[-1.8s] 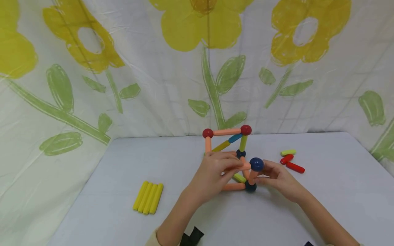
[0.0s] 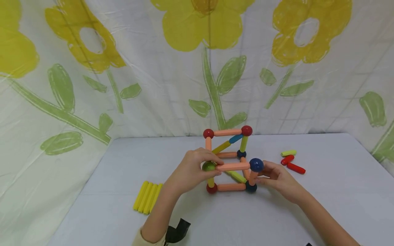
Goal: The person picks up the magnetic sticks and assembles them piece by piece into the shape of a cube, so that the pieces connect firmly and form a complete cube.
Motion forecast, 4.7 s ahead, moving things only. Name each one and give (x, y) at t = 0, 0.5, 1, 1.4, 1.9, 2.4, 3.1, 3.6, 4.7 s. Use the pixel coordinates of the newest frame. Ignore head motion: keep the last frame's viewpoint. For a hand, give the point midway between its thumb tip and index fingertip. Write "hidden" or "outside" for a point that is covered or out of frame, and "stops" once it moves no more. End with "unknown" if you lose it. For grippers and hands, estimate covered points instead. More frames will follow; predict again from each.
long yellow magnetic stick: (156, 196) (156, 196) (156, 196) (156, 196) (156, 196) (156, 196) (160, 194) (164, 192) (162, 162)
short red magnetic stick: (296, 168) (296, 168) (296, 168) (296, 168) (296, 168) (296, 168) (295, 167) (295, 167) (297, 153)
left hand: (220, 170) (212, 164) (206, 165) (205, 165) (191, 157) (161, 163) (161, 189) (167, 186) (164, 153)
right hand: (250, 174) (245, 176) (245, 174) (257, 169) (290, 155) (293, 161) (292, 168) (291, 168) (295, 156)

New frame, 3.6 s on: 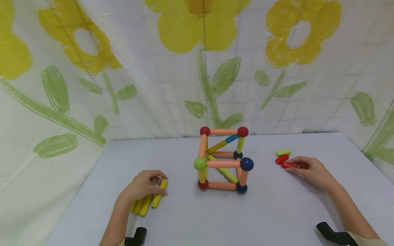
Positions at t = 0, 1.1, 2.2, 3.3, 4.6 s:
long yellow magnetic stick: (160, 193) (159, 163) (195, 176) (209, 178) (215, 182)
short red magnetic stick: (289, 166) (291, 152) (259, 165) (242, 180) (248, 178)
left hand: (164, 187) (161, 154) (203, 176) (217, 177) (216, 186)
right hand: (286, 167) (290, 155) (253, 169) (235, 185) (241, 182)

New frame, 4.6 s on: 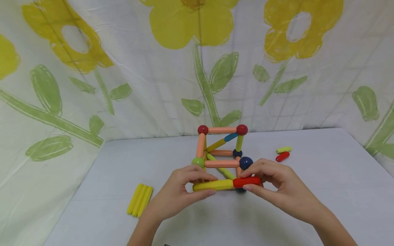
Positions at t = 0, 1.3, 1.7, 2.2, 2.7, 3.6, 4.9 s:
long yellow magnetic stick: (213, 186) (215, 189) (217, 188) (219, 187) (217, 187) (216, 181) (215, 178)
short red magnetic stick: (247, 182) (231, 176) (233, 175) (234, 174) (235, 174) (234, 171) (233, 170)
left hand: (214, 188) (218, 192) (219, 191) (220, 189) (205, 191) (206, 188) (201, 182)
right hand: (240, 183) (247, 167) (243, 162) (235, 167) (235, 168) (235, 166) (240, 165)

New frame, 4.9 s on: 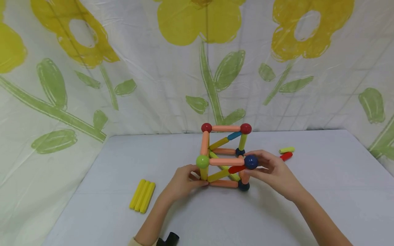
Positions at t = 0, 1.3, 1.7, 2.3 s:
peach magnetic stick: (227, 162) (218, 159) (218, 160) hidden
long yellow magnetic stick: (218, 176) (211, 172) (211, 172) hidden
short red magnetic stick: (236, 169) (227, 168) (227, 169) (232, 169)
left hand: (204, 179) (193, 155) (198, 154) (243, 166)
right hand: (243, 163) (239, 165) (251, 154) (237, 150)

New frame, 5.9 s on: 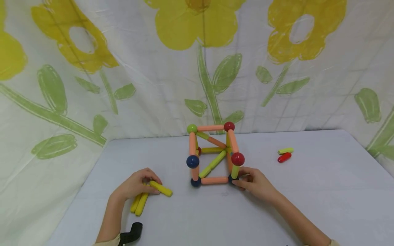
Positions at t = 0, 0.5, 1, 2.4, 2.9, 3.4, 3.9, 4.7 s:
long yellow magnetic stick: (161, 189) (170, 169) (187, 157) (214, 157) stops
long yellow magnetic stick: (142, 203) (142, 203) (142, 203) (142, 203) (142, 203) (142, 204) (141, 204) (153, 202)
left hand: (158, 188) (166, 170) (183, 159) (211, 161) (212, 163) (189, 157) (145, 191) (154, 199)
right hand: (230, 179) (232, 178) (237, 160) stops

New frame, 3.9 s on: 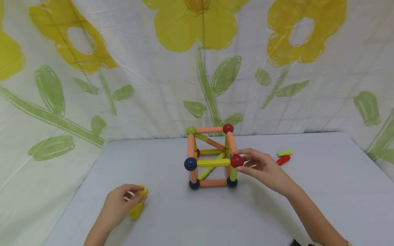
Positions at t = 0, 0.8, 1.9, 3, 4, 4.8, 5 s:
long yellow magnetic stick: (139, 206) (151, 204) (182, 162) (185, 163) (194, 174) (212, 186) (212, 185)
short red magnetic stick: (283, 160) (283, 160) (283, 160) (284, 160) (271, 146) (241, 170) (237, 175)
left hand: (143, 193) (152, 201) (181, 160) (185, 160) (195, 171) (212, 184) (213, 184)
right hand: (234, 162) (234, 162) (234, 162) (278, 162) (265, 148) (234, 172) (230, 177)

